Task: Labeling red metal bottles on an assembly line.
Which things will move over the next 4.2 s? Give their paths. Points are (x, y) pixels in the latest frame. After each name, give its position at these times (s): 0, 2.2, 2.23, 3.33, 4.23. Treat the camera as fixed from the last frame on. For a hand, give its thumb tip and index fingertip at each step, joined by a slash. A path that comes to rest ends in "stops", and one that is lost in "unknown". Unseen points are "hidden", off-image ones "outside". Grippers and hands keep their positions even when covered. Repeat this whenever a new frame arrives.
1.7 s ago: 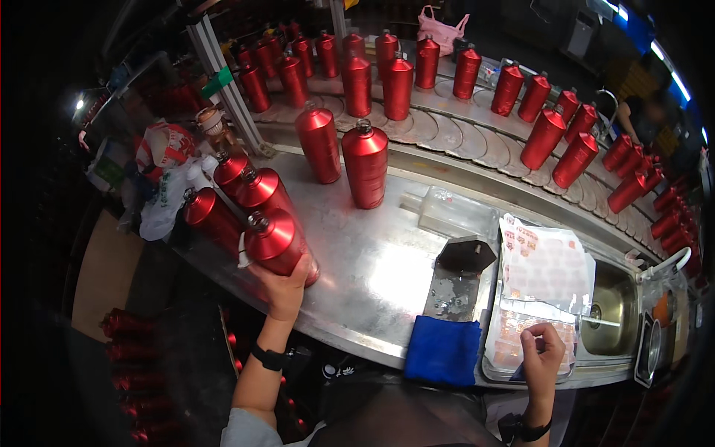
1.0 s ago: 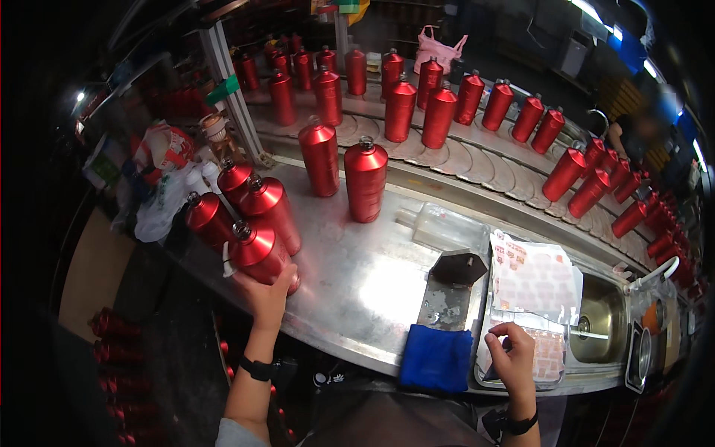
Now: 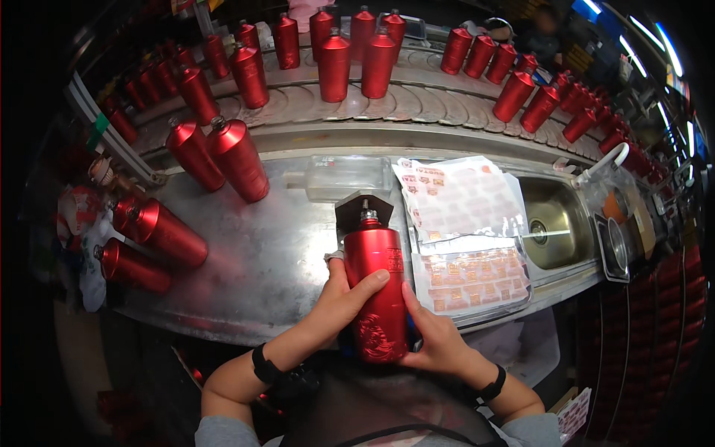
red metal bottle: (375, 291) (349, 268) (348, 270) (329, 258) (324, 252)
translucent white cover sheet: (467, 201) (456, 206) (456, 205) (494, 198) hidden
dark blue scraper: hidden (498, 211) (497, 210) (552, 229) (518, 392)
left hand: (385, 270)/(363, 259) (345, 266)/(328, 228) (345, 266)/(328, 228) (347, 199)/(345, 150) (263, 205)/(258, 176)
right hand: (394, 354)/(409, 281) (503, 180)/(505, 180) (501, 180)/(503, 180) (563, 175)/(556, 171) (537, 372)/(534, 382)

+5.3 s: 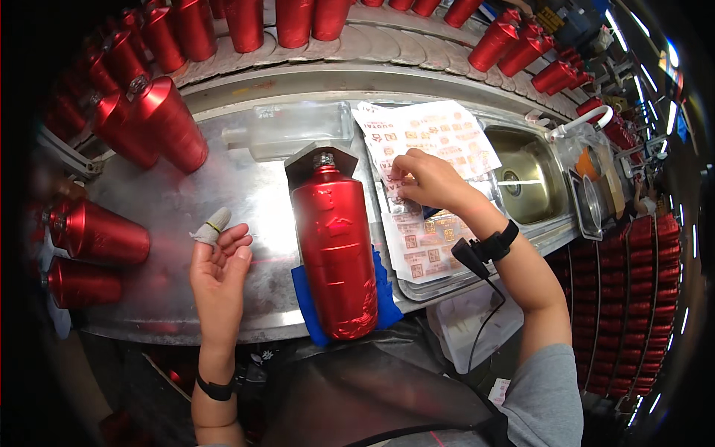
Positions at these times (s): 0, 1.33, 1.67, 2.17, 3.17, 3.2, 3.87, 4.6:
clear decal with gold lettering: hidden hidden (411, 186) (404, 192) (383, 212) (364, 214) (335, 227) (338, 232)
dark blue scraper: (431, 211) (420, 206) (441, 200) (530, 219) (450, 282) (440, 282) (391, 294) hidden
left hand: (244, 247)/(228, 213) (258, 251)/(246, 221) (258, 253)/(246, 223) (256, 252)/(245, 222) (348, 287)/(295, 218) (348, 287)/(295, 219) (328, 251)/(296, 199) (326, 249)/(298, 203)
right hand: (404, 193)/(399, 178) (392, 194)/(384, 179) (417, 173)/(416, 169) (528, 197)/(527, 194) (424, 225)/(429, 218) (412, 224)/(417, 218) (364, 238)/(374, 239) (345, 196)/(366, 182)

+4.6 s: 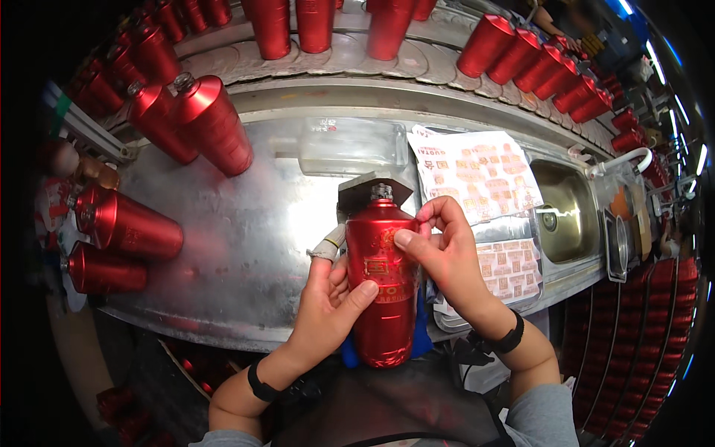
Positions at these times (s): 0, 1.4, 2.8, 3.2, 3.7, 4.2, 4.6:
left hand: (374, 283)/(348, 230) (381, 290)/(349, 234) (369, 258)/(345, 212) (375, 235)/(355, 203) (378, 231)/(358, 199) stops
right hand: (399, 234)/(420, 220) (400, 266)/(421, 217) (385, 239)/(405, 214) (394, 229)/(403, 215) (394, 251)/(404, 217) (391, 247)/(403, 214) (391, 241)/(404, 216)

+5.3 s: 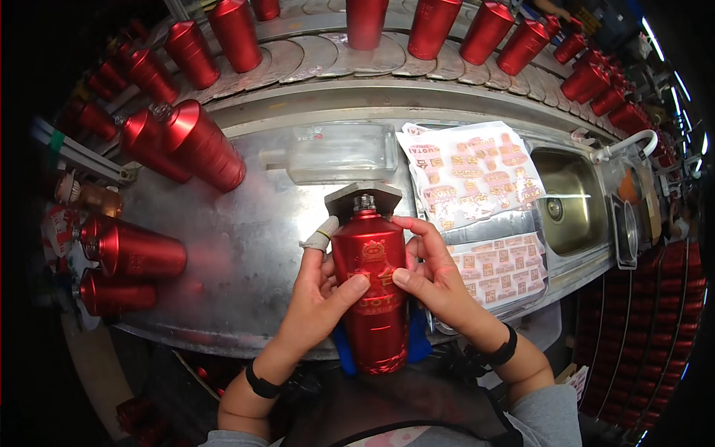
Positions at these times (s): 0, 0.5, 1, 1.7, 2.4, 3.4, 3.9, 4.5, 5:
left hand: (365, 276)/(335, 220) (362, 275)/(334, 220) (364, 271)/(333, 217) (355, 271)/(332, 222) (345, 261)/(331, 219) (362, 271)/(330, 219) (382, 277)/(336, 218) (374, 276)/(332, 218) (374, 307)/(337, 240)
right hand: (392, 276)/(399, 219) (382, 278)/(395, 220) (384, 276)/(395, 217) (373, 282)/(400, 221) (377, 272)/(398, 219) (397, 265)/(397, 219) (395, 275)/(397, 217) (393, 269)/(398, 220) (389, 302)/(405, 231)

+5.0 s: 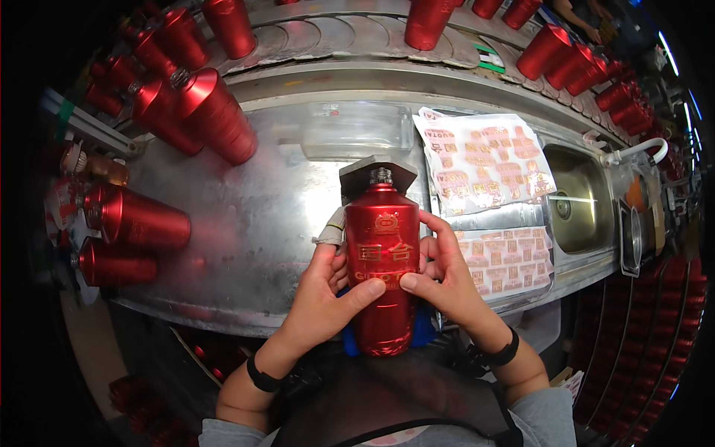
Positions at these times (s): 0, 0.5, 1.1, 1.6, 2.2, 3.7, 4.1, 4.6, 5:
clear decal with gold lettering: (385, 251) (386, 252) (383, 252) (384, 253) (383, 254) (383, 257) (380, 258) (362, 238) (362, 238)
dark blue scraper: hidden hidden hidden hidden hidden hidden hidden (461, 236) (408, 260)
left hand: (383, 283)/(348, 215) (371, 274)/(347, 215) (369, 272)/(347, 214) (373, 269)/(347, 210) (376, 244)/(347, 197) (384, 223)/(366, 189) (381, 216)/(370, 187) (375, 278)/(350, 219) (379, 288)/(353, 226)
right hand: (398, 280)/(418, 211) (402, 277)/(420, 211) (402, 276)/(420, 211) (400, 270)/(419, 210) (404, 243)/(413, 209) (401, 228)/(410, 209) (394, 223)/(408, 202) (474, 197)/(451, 204) (403, 257)/(410, 237)

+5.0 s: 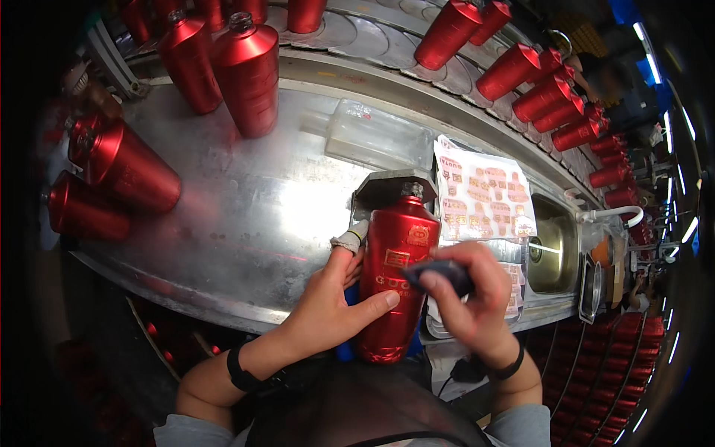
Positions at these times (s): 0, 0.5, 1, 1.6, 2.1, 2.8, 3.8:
red metal bottle: (397, 277) (389, 274) (385, 266) (368, 259) (378, 263) (381, 264) (385, 266)
dark blue scraper: (436, 276) (458, 241) (380, 320) (394, 298) (440, 274) (451, 263) (442, 284)
left hand: (397, 298)/(372, 233) (387, 291)/(367, 234) (354, 268)/(355, 214) (356, 254)/(351, 209) (364, 264)/(350, 206) (367, 283)/(368, 240) (391, 315)/(395, 285)
right hand: (431, 273)/(442, 256) (449, 245)/(450, 226) (389, 348)/(371, 322) (374, 312)/(383, 289) (437, 261)/(449, 257) (446, 245)/(457, 239) (438, 279)/(451, 257)

